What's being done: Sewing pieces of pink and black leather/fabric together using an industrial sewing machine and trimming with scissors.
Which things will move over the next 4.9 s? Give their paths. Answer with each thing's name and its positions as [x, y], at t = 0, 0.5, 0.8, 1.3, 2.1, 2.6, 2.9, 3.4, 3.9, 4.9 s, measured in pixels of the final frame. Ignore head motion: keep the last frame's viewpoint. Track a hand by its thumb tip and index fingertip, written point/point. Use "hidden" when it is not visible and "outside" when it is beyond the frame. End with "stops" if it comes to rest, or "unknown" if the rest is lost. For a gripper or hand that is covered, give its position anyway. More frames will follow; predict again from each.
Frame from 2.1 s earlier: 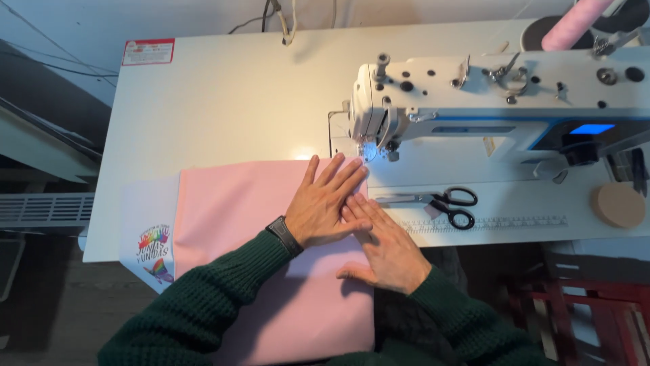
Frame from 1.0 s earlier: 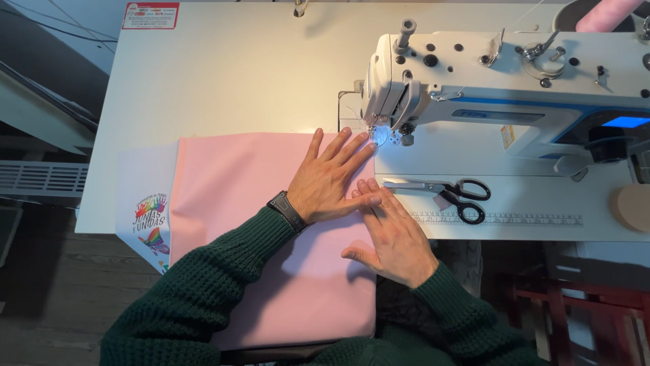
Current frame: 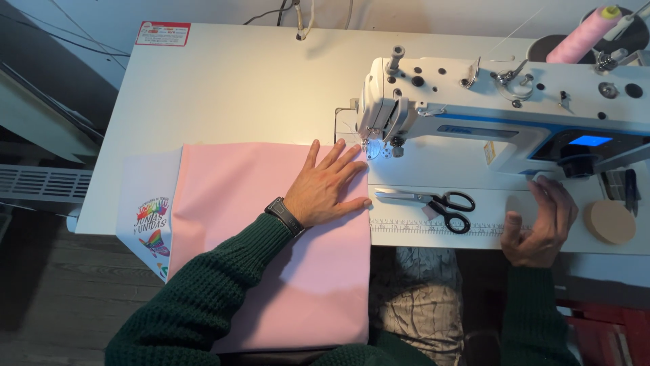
pink and black fabric piece with white printed panel: [269, 242] [271, 239] [271, 241] [271, 240] [273, 237] [273, 230] [275, 229] [275, 219] [275, 214] [278, 204]
left hand: [369, 202]/[363, 164] [367, 200]/[362, 163] [367, 200]/[361, 163] [368, 201]/[363, 162] [368, 197]/[356, 149] [370, 190]/[360, 139] [371, 195]/[362, 138] [368, 197]/[362, 132] [368, 215]/[353, 151] [366, 205]/[356, 142]
right hand: [511, 210]/[531, 180] [514, 211]/[530, 182] [518, 212]/[529, 186] [497, 200]/[514, 191] [373, 284]/[378, 287] [362, 312]/[353, 324] [363, 307]/[350, 321] [361, 300]/[360, 322] [362, 294]/[363, 315] [370, 282]/[353, 287]

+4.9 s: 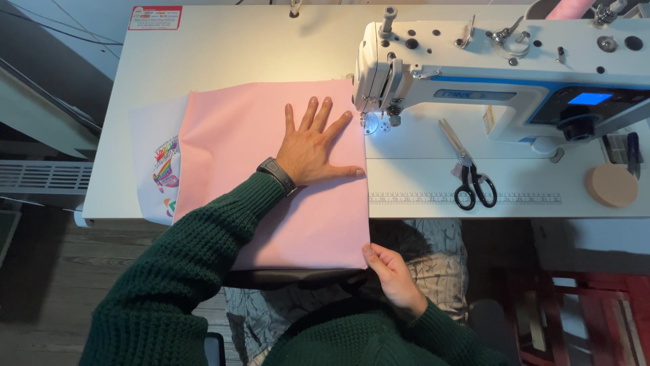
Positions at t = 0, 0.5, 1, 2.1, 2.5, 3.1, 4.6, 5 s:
pink and black fabric piece with white printed panel: [272, 177] [274, 167] [274, 160] [273, 156] [273, 149] [276, 135] [279, 112] [283, 109]
left hand: [359, 173]/[347, 112] [360, 165]/[349, 105] [358, 153]/[348, 96] [355, 151]/[347, 94] [355, 146]/[348, 90] [354, 138]/[348, 72] [332, 172]/[334, 126] [333, 168]/[335, 123]
right hand: [366, 249]/[350, 256] [369, 238]/[349, 237] [371, 226]/[350, 227] [360, 230]/[361, 226] [352, 239]/[359, 219] [351, 240]/[364, 201] [350, 209]/[366, 169] [347, 208]/[368, 164]

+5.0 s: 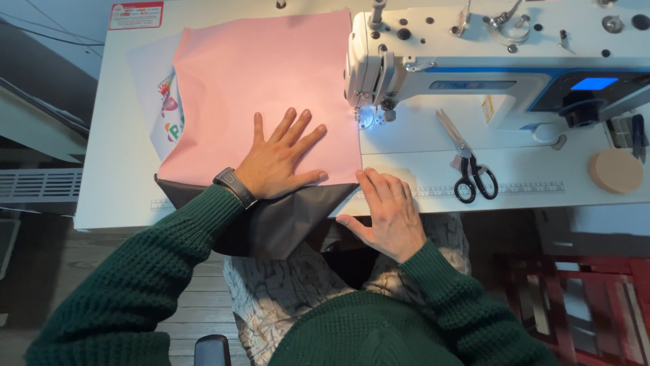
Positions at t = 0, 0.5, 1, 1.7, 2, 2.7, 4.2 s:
pink and black fabric piece with white printed panel: [266, 118] [263, 114] [263, 106] [267, 94] [264, 88] [261, 85] [271, 86]
left hand: [322, 177]/[322, 130] [319, 168]/[319, 122] [320, 161]/[320, 114] [321, 146]/[320, 100] [320, 141]/[316, 92] [318, 135]/[315, 84] [325, 126]/[321, 76]
right hand: [336, 219]/[357, 173] [333, 215]/[357, 164] [331, 205]/[358, 157] [333, 191]/[356, 145] [331, 180]/[358, 135] [374, 171]/[392, 131] [520, 178]/[527, 170]

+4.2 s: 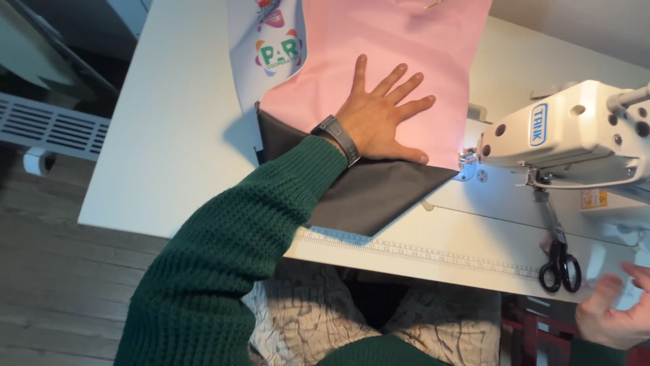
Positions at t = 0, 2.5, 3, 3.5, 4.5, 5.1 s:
pink and black fabric piece with white printed panel: [371, 89] [354, 103] [355, 102] [331, 123] [247, 144] [251, 141]
black-handled scissors: [556, 236] [556, 236] [556, 236] [556, 236] [553, 254] [421, 246]
left hand: [425, 159]/[430, 96] [423, 166]/[410, 100] [413, 168]/[401, 103] [385, 196]/[382, 129] [330, 226]/[304, 152] [363, 248]/[345, 200]

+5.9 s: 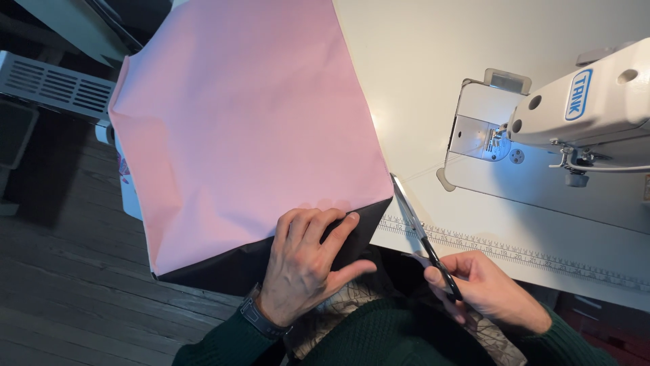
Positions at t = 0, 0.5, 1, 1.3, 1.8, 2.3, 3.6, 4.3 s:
pink and black fabric piece with white printed panel: [249, 137] [250, 155] [246, 220] [244, 216] [254, 220] outside outside outside
black-handled scissors: [422, 237] [560, 245] [565, 229] stops
left hand: [373, 267]/[353, 217] [351, 278]/[345, 233] [378, 344]/[355, 294] [182, 318]/[138, 303] [197, 353]/[170, 341] outside outside outside
right hand: [431, 277]/[448, 299] [581, 285]/[590, 263] [388, 276]/[372, 252] [365, 269]/[356, 248] [389, 260]/[379, 246] outside outside outside

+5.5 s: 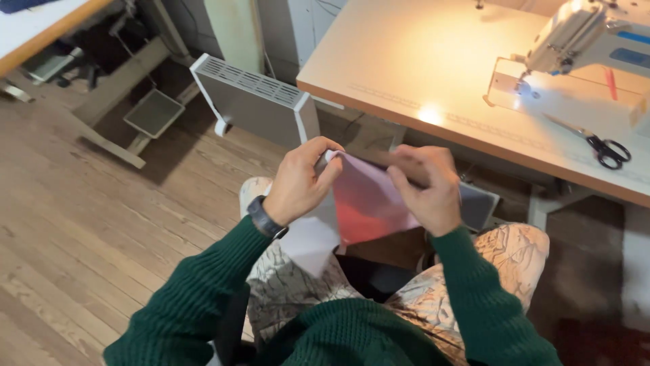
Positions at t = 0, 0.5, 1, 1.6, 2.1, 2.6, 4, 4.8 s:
pink and black fabric piece with white printed panel: [361, 201] [322, 237] [353, 243] [372, 220] [369, 230] [330, 155] [391, 69] [378, 60]
left hand: [339, 160]/[343, 153] [321, 193]/[316, 174] [327, 210]/[323, 190] [303, 192]/[298, 183] [274, 181]/[266, 168] [289, 36]/[291, 31] [409, 27]/[407, 26] [362, 29]/[363, 26]
right hand: [387, 178]/[388, 158] [345, 225]/[353, 201] [367, 210]/[359, 194] [462, 223]/[465, 191] [515, 240]/[501, 221] [444, 161]/[441, 168] [418, 102]/[424, 98] [414, 86]/[414, 83]

